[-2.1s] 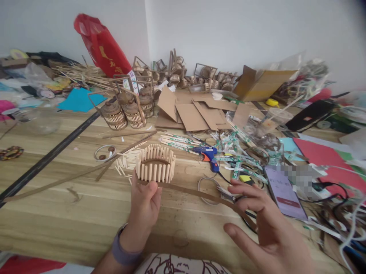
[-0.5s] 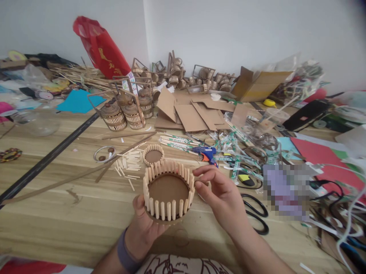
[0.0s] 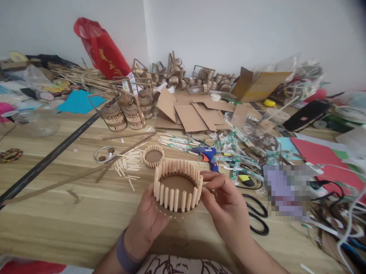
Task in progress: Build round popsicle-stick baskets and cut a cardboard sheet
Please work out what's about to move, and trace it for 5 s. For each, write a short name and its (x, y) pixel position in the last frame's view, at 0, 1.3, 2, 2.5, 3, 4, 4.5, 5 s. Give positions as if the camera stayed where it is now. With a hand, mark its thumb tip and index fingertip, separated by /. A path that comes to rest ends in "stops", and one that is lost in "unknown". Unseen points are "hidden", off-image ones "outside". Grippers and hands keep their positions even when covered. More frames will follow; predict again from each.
round wooden-stick basket: (178, 187) (161, 183) (161, 186) (166, 190) (172, 195) (181, 186) (155, 184) (150, 195)
long brown paper strip: (182, 213) (182, 198) (182, 206) (187, 212) (194, 211) (184, 212) (160, 201) (156, 214)
left hand: (158, 179)/(176, 167) (165, 207)/(158, 165) (151, 211)/(162, 166) unknown
right hand: (202, 186)/(207, 196) (192, 212)/(187, 195) (195, 199)/(195, 207) (188, 202)/(192, 214) (191, 207)/(201, 203) (197, 198)/(184, 179) (170, 213)/(167, 190) (172, 190)/(170, 176)

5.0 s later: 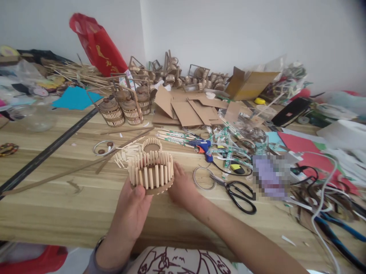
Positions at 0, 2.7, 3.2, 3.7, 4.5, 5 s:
round wooden-stick basket: (152, 173) (176, 159) (175, 156) stops
left hand: (143, 181)/(148, 162) (170, 171)/(174, 166) (179, 178)/(182, 175) (180, 181)/(184, 184) (184, 186)/(187, 190) (186, 188)/(188, 193)
right hand: (170, 180)/(167, 168) (214, 177)/(218, 184) (207, 130)/(206, 125) (201, 128)/(199, 119) (220, 132)/(221, 131) (214, 134)/(216, 133)

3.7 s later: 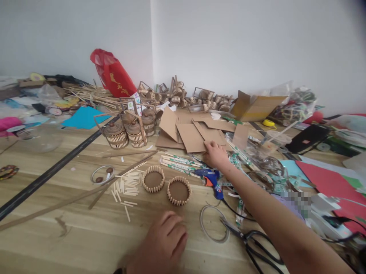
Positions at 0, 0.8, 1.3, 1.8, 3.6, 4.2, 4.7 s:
curved brown paper strip: hidden hidden hidden hidden (299, 138) (210, 254) (182, 171)
left hand: (183, 231)/(188, 234) (188, 238)/(192, 243) (190, 242)/(193, 247) (192, 245)/(192, 251) (191, 246)/(194, 255) (181, 220)/(180, 229) (162, 185)/(161, 182)
right hand: (207, 153)/(205, 142) (228, 159)/(229, 157) (221, 160)/(223, 158) (226, 152)/(227, 150) (292, 132)/(286, 136) (197, 204)/(191, 202) (197, 170)/(195, 173)

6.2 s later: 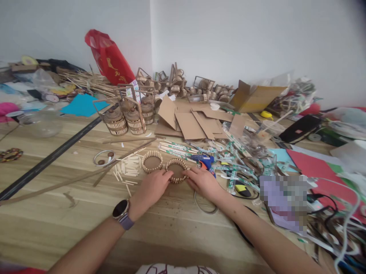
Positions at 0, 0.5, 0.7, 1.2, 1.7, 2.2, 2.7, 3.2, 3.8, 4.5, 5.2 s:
curved brown paper strip: (178, 180) (177, 180) (177, 180) (177, 179) (191, 159) (196, 177) (197, 225) (198, 235) (199, 226) (206, 226) (204, 221)
left hand: (166, 179)/(171, 178) (166, 177)/(172, 171) (165, 179)/(171, 172) (166, 177)/(168, 178) (165, 175)/(166, 176) (192, 197)/(185, 212) (186, 222)/(188, 216) (175, 224)/(179, 226) (169, 226)/(172, 225) (160, 232)/(174, 221) (164, 227)/(176, 220)
right hand: (187, 178)/(181, 174) (186, 176)/(182, 174) (185, 177)/(182, 174) (185, 183)/(185, 187) (203, 171)/(203, 174) (205, 212)/(191, 209) (212, 229)/(211, 239) (219, 241)/(226, 260) (224, 227)/(231, 237) (243, 226)/(248, 238) (226, 187)/(228, 195)

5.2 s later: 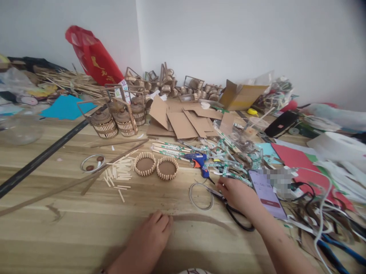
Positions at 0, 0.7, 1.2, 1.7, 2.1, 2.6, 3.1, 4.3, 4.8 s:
curved brown paper strip: (200, 218) (200, 219) (198, 220) (187, 218) (177, 218) (176, 217) (179, 215) (162, 218) (162, 218)
thin roll of double-sided tape: (201, 196) (201, 196) (201, 196) (200, 194) (185, 200) (182, 206) (200, 232) (175, 234) (175, 234)
left hand: (160, 230)/(172, 221) (164, 232)/(171, 229) (161, 235)/(171, 231) (164, 232)/(171, 230) (164, 219)/(169, 212) (166, 220)/(168, 223) (163, 234)/(166, 229) (156, 245)/(159, 235) (155, 245)/(159, 234)
right hand: (219, 183)/(221, 190) (212, 177)/(212, 184) (234, 178)/(232, 182) (199, 208)/(199, 209) (186, 213)/(187, 220) (183, 211)/(179, 211) (191, 214)/(195, 222) (164, 212)/(164, 219) (164, 212)/(164, 219)

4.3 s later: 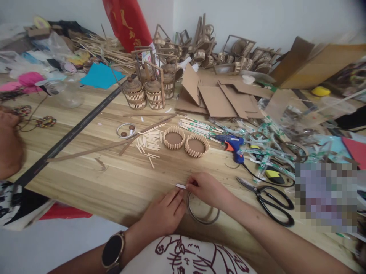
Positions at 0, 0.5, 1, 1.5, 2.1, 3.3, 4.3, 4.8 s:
curved brown paper strip: (186, 190) (186, 189) (186, 190) (186, 189) (193, 189) (199, 192) (198, 193) (202, 194)
thin roll of double-sided tape: (203, 207) (203, 207) (203, 207) (204, 207) (219, 206) (230, 214) (229, 212) (223, 213)
left hand: (181, 209)/(183, 202) (179, 209)/(183, 202) (181, 208)/(183, 202) (180, 207)/(181, 201) (181, 204)/(183, 197) (181, 200)/(187, 190) (185, 198)/(187, 195) (193, 204)/(193, 203)
right hand: (189, 185)/(188, 191) (189, 185)/(188, 191) (190, 185)/(188, 190) (189, 184)/(188, 190) (202, 187)/(210, 196) (213, 193)/(213, 198) (212, 194)/(211, 200) (208, 192)/(213, 202)

